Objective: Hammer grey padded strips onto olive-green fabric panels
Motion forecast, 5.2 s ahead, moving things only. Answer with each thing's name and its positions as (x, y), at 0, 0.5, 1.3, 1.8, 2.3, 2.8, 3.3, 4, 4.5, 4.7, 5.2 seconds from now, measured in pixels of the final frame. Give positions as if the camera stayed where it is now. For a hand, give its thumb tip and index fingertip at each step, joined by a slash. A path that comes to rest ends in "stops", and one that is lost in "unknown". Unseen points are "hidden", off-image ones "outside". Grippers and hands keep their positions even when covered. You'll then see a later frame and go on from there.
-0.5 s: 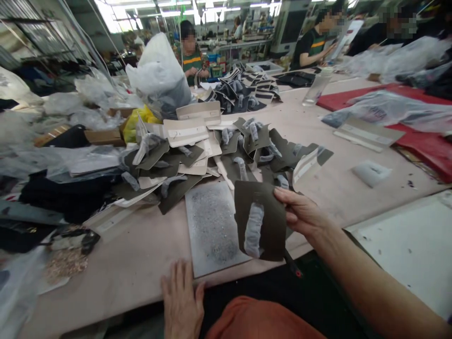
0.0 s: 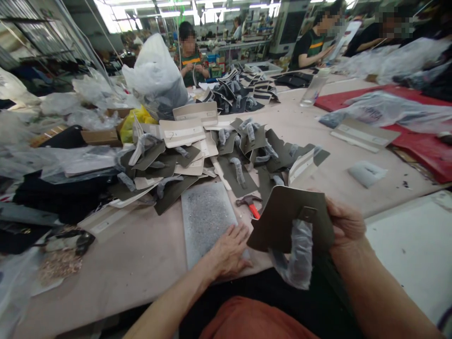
claw hammer with red and black handle: (254, 212) (254, 212) (254, 212) (254, 212) (254, 212) (254, 212) (260, 219) (266, 226) (259, 215) (330, 168) (259, 213)
small white-wrapped punch tool: hidden hidden hidden hidden (199, 254) (220, 214) (221, 213) (228, 215) stops
olive panel with grey padded strip: (295, 229) (267, 236) (238, 251) (232, 248) (235, 257) (234, 249) (238, 253) stops
left hand: (253, 261)/(255, 235) (184, 228)/(175, 219) (230, 246)/(235, 229) (228, 256)/(223, 236) (210, 260)/(205, 252) (226, 216)/(223, 210) (226, 214)/(224, 211) (231, 220)/(233, 214) stops
right hand: (319, 200)/(309, 205) (286, 205)/(274, 203) (237, 236)/(232, 219) unknown

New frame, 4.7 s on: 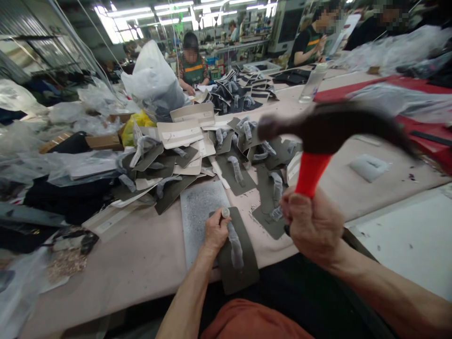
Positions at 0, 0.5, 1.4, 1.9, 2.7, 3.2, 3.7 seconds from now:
claw hammer with red and black handle: (314, 160) (255, 210) (259, 218) (259, 218) (259, 210) (264, 216) (265, 188)
small white-wrapped punch tool: (225, 214) (225, 215) (203, 205) (215, 209) (222, 205) (227, 208) (228, 209)
olive panel with grey padded strip: (236, 251) (236, 251) (231, 242) (236, 243) stops
left hand: (227, 219)/(229, 215) (227, 219)/(228, 213) (212, 208)/(205, 204) (222, 212)/(220, 210) (227, 207)/(226, 205) (230, 212)/(232, 208) (229, 213)/(232, 211)
right hand: (282, 202)/(276, 208) (260, 215)/(261, 220) (239, 226)/(237, 216) (229, 230)/(232, 221) (263, 223)/(265, 219) (257, 212)/(258, 218) (272, 204)/(279, 210)

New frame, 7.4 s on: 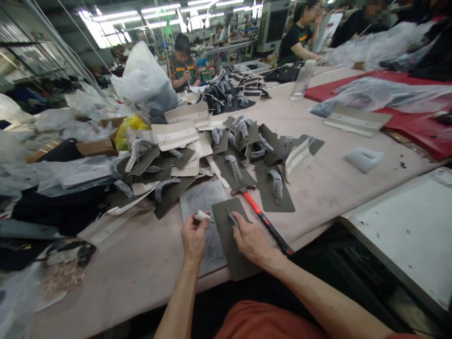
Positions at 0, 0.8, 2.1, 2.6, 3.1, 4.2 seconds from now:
claw hammer with red and black handle: (260, 213) (257, 208) (264, 195) (265, 205) (267, 213) (267, 213)
small white-wrapped punch tool: (202, 217) (221, 200) (227, 204) (216, 199) (203, 193) (220, 204)
left hand: (208, 216)/(205, 213) (225, 201)/(223, 199) (230, 208)/(232, 205) unknown
right hand: (236, 225)/(233, 212) (263, 214)/(265, 207) (269, 215)/(278, 224) unknown

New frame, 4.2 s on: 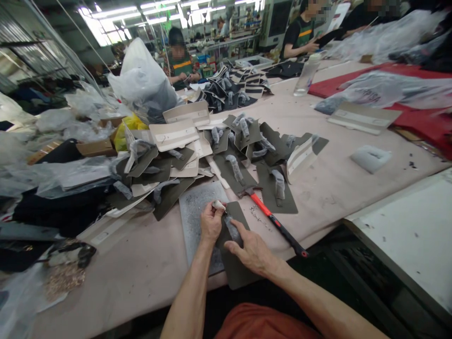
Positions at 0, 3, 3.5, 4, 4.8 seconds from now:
small white-wrapped punch tool: (219, 206) (241, 246) (192, 271) (137, 299) (218, 205)
olive panel with grey padded strip: (277, 186) (277, 186) (278, 183) (282, 188) (239, 244)
left hand: (223, 205)/(220, 202) (250, 251)/(249, 243) unknown
right hand: (230, 240)/(232, 221) (246, 228)/(241, 220) (276, 183)/(285, 174) (283, 173)/(284, 163) (233, 236)/(232, 227)

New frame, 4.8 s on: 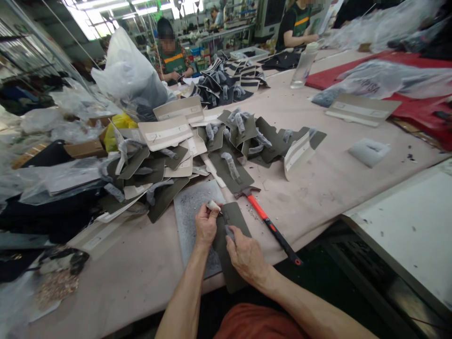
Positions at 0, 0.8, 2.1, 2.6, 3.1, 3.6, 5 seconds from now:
claw hammer with red and black handle: (264, 217) (261, 213) (265, 206) (273, 218) (273, 218) (263, 204) (247, 209)
small white-wrapped punch tool: (213, 206) (220, 208) (225, 211) (206, 203) (200, 205) (211, 204) (219, 211)
left hand: (218, 207)/(218, 204) (226, 211)/(222, 206) (229, 214)/(230, 210) (213, 202)/(209, 203) (208, 207)/(201, 200) (216, 206)/(215, 204) (221, 213)/(224, 207)
right hand: (229, 238)/(228, 228) (267, 227)/(268, 225) (273, 217)/(275, 224) (236, 242)/(229, 238) (232, 229)/(231, 213) (254, 216)/(254, 208) (253, 218)/(260, 222)

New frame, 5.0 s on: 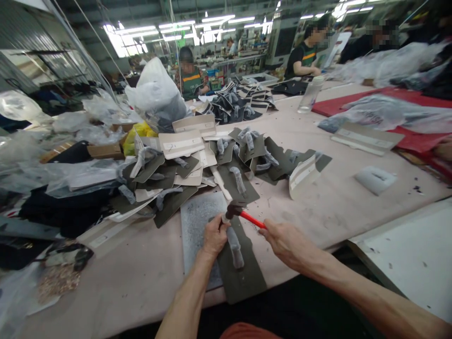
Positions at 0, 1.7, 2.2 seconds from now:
claw hammer with red and black handle: (253, 220) (275, 230) hidden
small white-wrapped punch tool: (225, 219) hidden (198, 237)
right hand: (259, 229)/(265, 234) (289, 164)/(289, 161) unknown

